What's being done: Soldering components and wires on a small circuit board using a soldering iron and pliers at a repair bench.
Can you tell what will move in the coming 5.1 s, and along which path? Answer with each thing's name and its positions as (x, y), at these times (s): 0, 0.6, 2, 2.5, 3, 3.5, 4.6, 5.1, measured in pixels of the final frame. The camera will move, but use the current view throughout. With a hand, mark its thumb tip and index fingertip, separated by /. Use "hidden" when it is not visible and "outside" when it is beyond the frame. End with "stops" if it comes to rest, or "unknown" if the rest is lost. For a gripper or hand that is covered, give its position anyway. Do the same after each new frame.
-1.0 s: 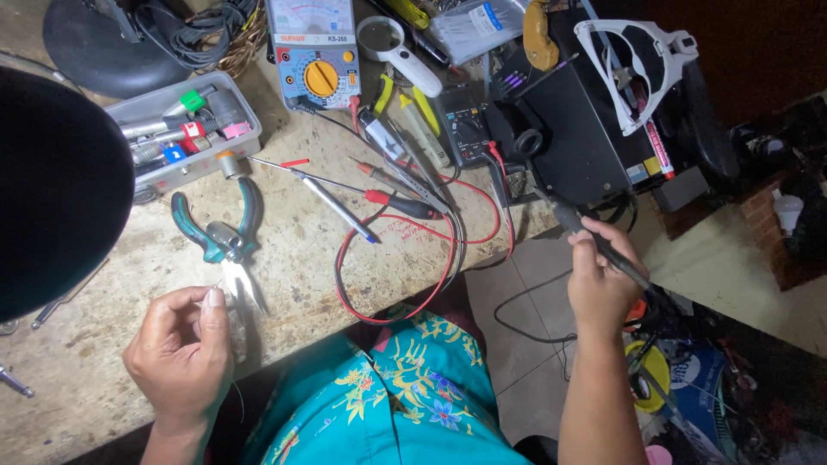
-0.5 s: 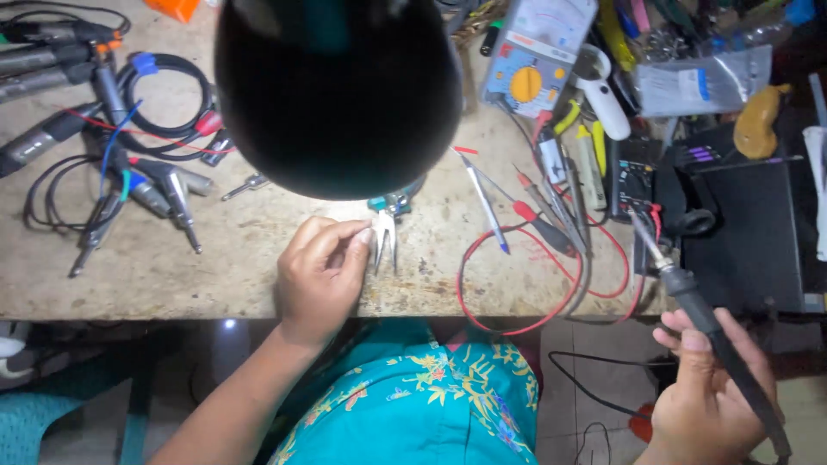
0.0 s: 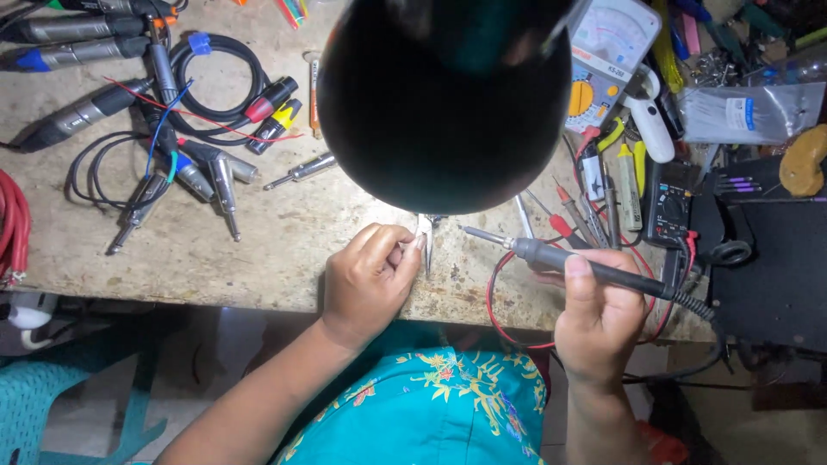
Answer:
soldering iron: (563, 261) (542, 254) (528, 250) (530, 255) (521, 256) (517, 255) (632, 267) (748, 300)
thin solder wire: hidden hidden hidden hidden hidden hidden (343, 349) (379, 337)
left hand: (412, 242)/(408, 247) (413, 241)/(414, 233) (415, 241)/(407, 248) (414, 238)/(404, 246) (413, 237)/(406, 242) (414, 234)/(408, 241) (310, 232)/(299, 226) (195, 104)/(176, 93)
right hand: (579, 261)/(572, 261) (561, 254)/(556, 253) (545, 254)/(547, 248) (549, 262)/(549, 252) (532, 265)/(538, 251) (530, 265)/(538, 252) (656, 273)/(646, 265) (767, 316)/(765, 308)

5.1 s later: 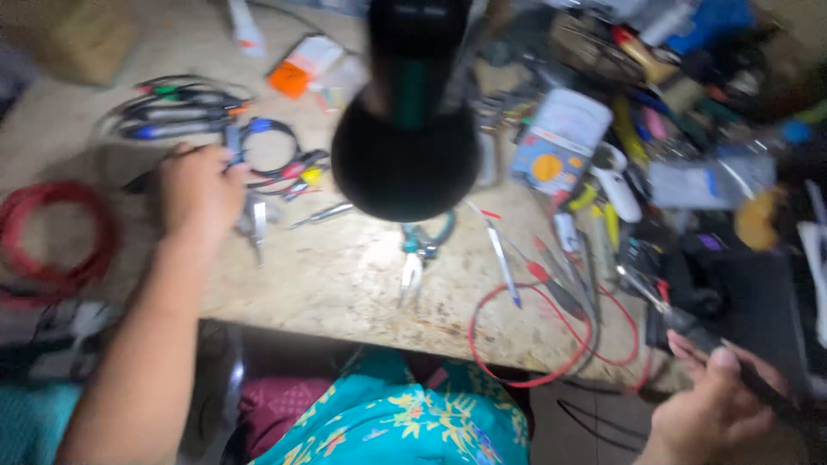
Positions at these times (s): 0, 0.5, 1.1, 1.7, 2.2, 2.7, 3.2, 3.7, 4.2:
soldering iron: (702, 336) (764, 373) (720, 328) (720, 328) (720, 328) (720, 328) (720, 328) hidden hidden
thin blue wire: hidden (218, 157) (345, 274) (392, 294) (430, 356) (398, 333) (406, 337) (390, 338) (401, 341)
thin solder wire: (353, 337) (382, 328) (382, 328) (382, 328) (382, 328) (382, 328) hidden hidden hidden
white magnifying glass: (615, 182) (615, 182) (615, 182) (615, 182) (615, 182) (615, 182) (615, 182) (586, 179) (583, 180)
left hand: (242, 168)/(230, 160) (212, 165)/(216, 162) (349, 252)/(355, 249) (395, 273)/(406, 264) (416, 367)/(421, 344) (392, 341)/(393, 341) (401, 346)/(406, 343) (386, 349)/(391, 349) (399, 349)/(404, 348)
right hand: (729, 355)/(730, 350) (774, 391)/(779, 389) (710, 336)/(707, 328) (451, 358)/(461, 330) (429, 368)/(427, 359) (522, 326)/(517, 318) (621, 232)/(622, 221) (614, 192)/(614, 199) (599, 203)/(634, 199)

